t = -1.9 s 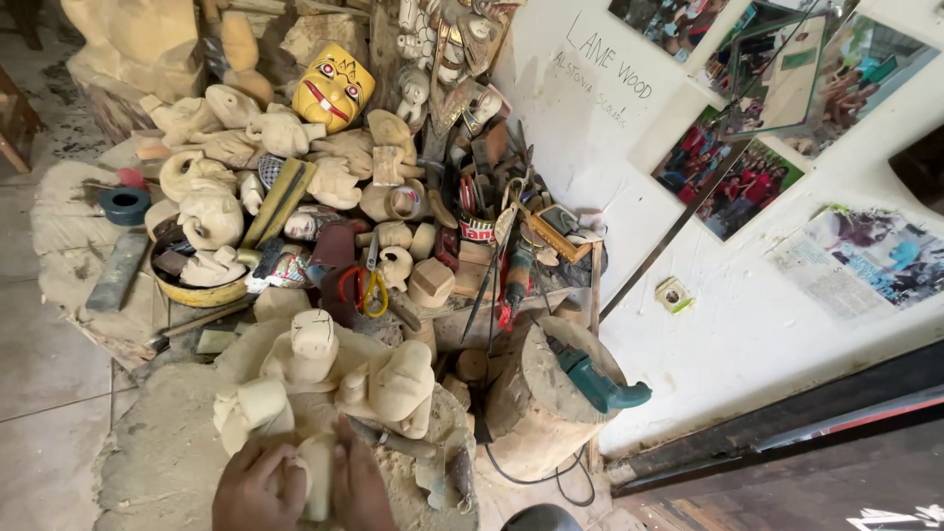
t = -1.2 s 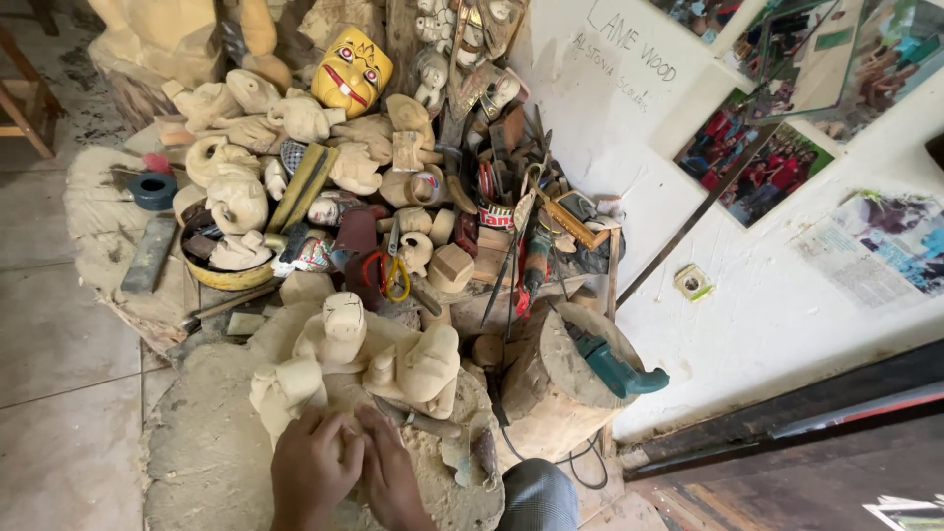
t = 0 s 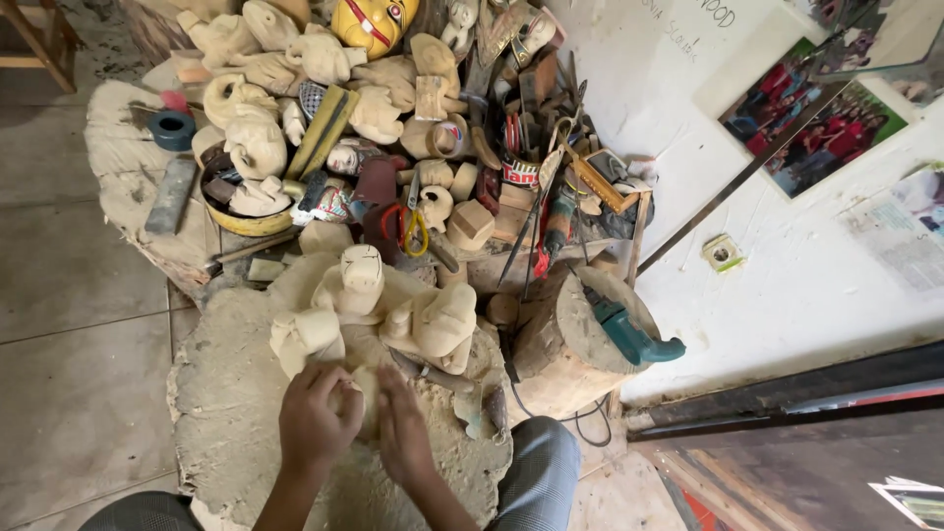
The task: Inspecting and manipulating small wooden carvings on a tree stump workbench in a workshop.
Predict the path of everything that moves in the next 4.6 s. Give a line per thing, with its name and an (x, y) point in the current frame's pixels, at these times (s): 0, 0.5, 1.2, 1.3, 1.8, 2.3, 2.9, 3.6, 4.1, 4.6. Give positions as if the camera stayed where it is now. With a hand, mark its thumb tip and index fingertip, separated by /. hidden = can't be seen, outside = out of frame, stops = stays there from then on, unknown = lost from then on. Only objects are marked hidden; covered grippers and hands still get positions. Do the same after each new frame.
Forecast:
right hand: (387, 394)/(381, 369) (411, 389)/(400, 368) (391, 399)/(379, 375) (396, 394)/(385, 373) (399, 380)/(390, 369) (391, 376)/(382, 370) (373, 374)/(359, 363) (395, 379)/(392, 362) (404, 408)/(399, 377) (394, 413)/(387, 382)

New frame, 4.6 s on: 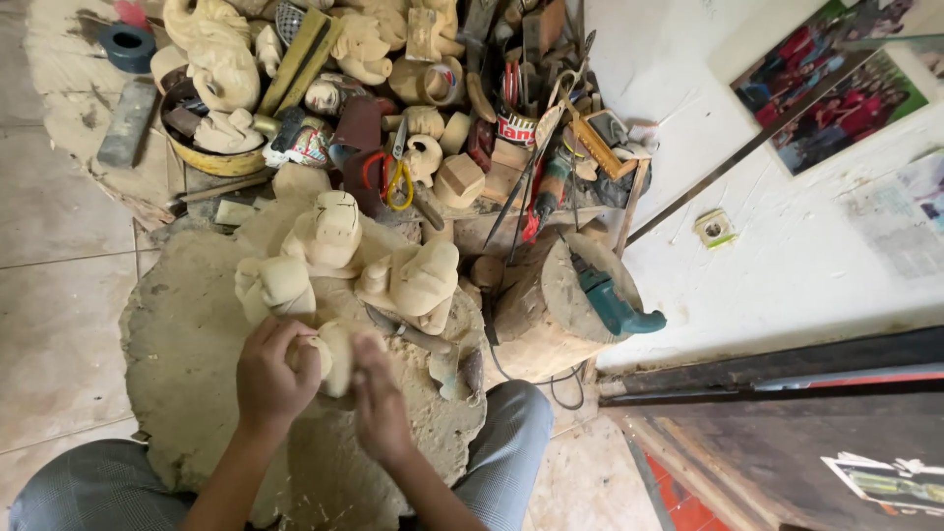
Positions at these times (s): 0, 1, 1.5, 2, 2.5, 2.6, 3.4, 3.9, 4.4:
right hand: (360, 373)/(355, 340) (342, 336)/(337, 331) (353, 336)/(346, 329) (349, 325)/(341, 318) (350, 321)/(341, 316) (341, 326)/(331, 315) (361, 336)/(353, 325) (369, 367)/(367, 336) (371, 366)/(369, 338)

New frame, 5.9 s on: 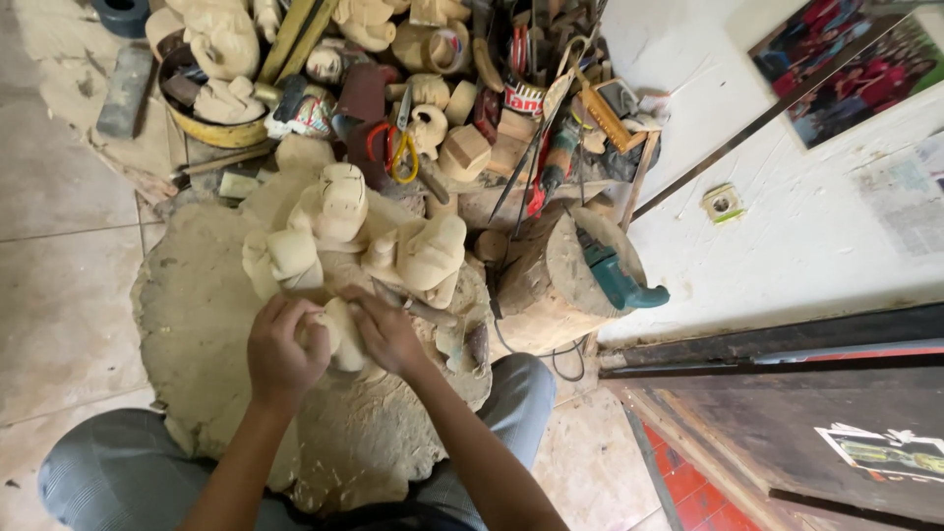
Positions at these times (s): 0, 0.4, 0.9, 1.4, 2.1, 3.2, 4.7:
small piece of sandpaper: hidden hidden (362, 318) (354, 294) (358, 308) hidden hidden
right hand: (353, 301)/(345, 297) (382, 323)/(372, 303) (369, 336)/(350, 319) (334, 315)/(325, 291) (351, 333)/(341, 301) (372, 305)/(365, 286) (373, 316)/(364, 302)

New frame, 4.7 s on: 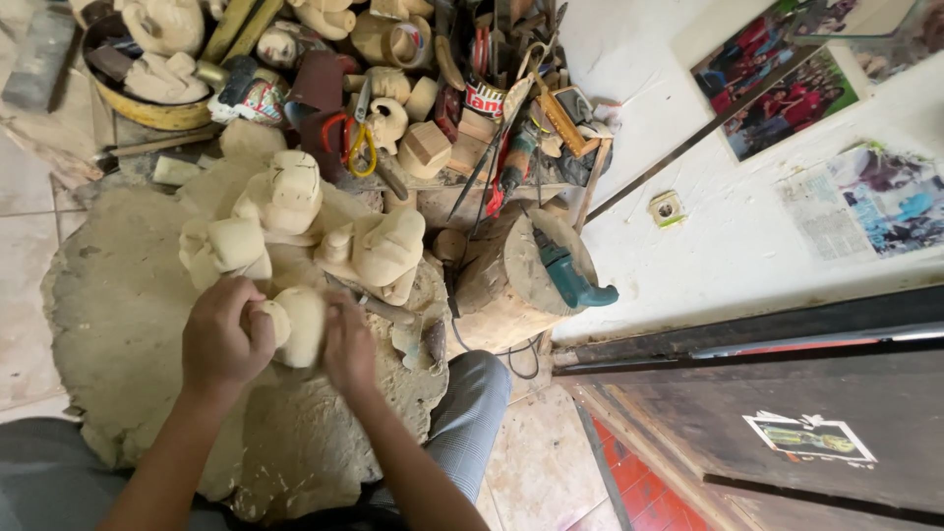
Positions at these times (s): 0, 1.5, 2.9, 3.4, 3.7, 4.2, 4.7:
right hand: (328, 312)/(318, 298) (303, 293)/(290, 282) (322, 324)/(309, 306) (334, 330)/(326, 306) (330, 322)/(320, 335) (335, 329)/(327, 301) (297, 328)/(293, 309)

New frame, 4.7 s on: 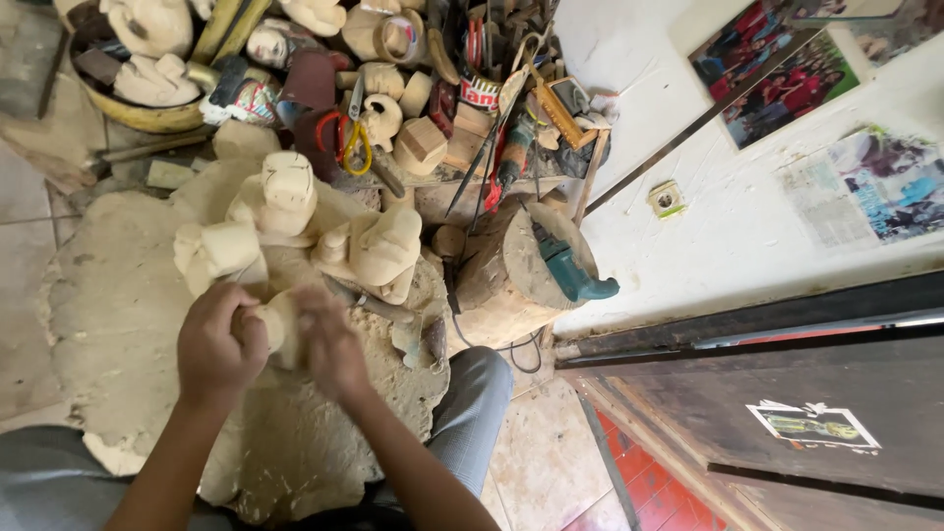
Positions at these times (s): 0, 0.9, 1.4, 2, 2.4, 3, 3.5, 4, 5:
pale rounded wooden carving: (280, 327) (293, 328) (287, 328) (287, 336) (305, 332) (297, 329) (279, 326) (299, 326) (298, 329)
small piece of sandpaper: hidden hidden hidden hidden (343, 306) (332, 304) (321, 302) (342, 304) (346, 302)
right hand: (296, 329)/(292, 310) (305, 281)/(302, 293) (304, 292)/(303, 297) (330, 334)/(313, 320) (324, 331)/(318, 303) (330, 319)/(325, 295) (321, 311)/(296, 298) (347, 316)/(338, 298) (351, 309)/(336, 296)

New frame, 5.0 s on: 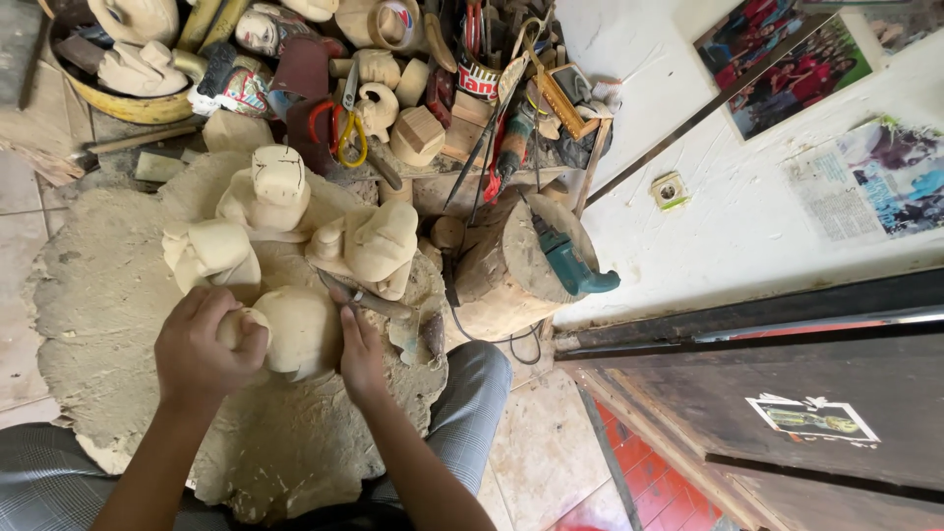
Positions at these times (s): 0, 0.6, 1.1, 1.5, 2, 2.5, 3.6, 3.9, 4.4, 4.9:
pale rounded wooden carving: (291, 330) (293, 334) (292, 330) (289, 331) (307, 332) (307, 334) (311, 337) (308, 337) (309, 325) (296, 343)
small piece of sandpaper: (341, 301) (339, 369) (338, 363) (339, 367) hidden hidden (344, 365) (354, 347) hidden hidden
left hand: (243, 320)/(234, 318) (238, 323)/(231, 320) (238, 323)/(230, 319) (233, 324)/(228, 319) (284, 311)/(294, 305) (286, 305)/(302, 306) (290, 311)/(312, 302) (327, 361)/(330, 296) (337, 317)/(322, 291) (302, 383)/(303, 309)
right hand: (346, 309)/(331, 295) (352, 332)/(341, 315) (347, 326)/(338, 309) (349, 336)/(334, 342) (332, 306)/(321, 323) (325, 311)/(312, 302) (344, 384)/(339, 351) (356, 364)/(348, 335) (337, 310)/(324, 303) (343, 305)/(326, 298)

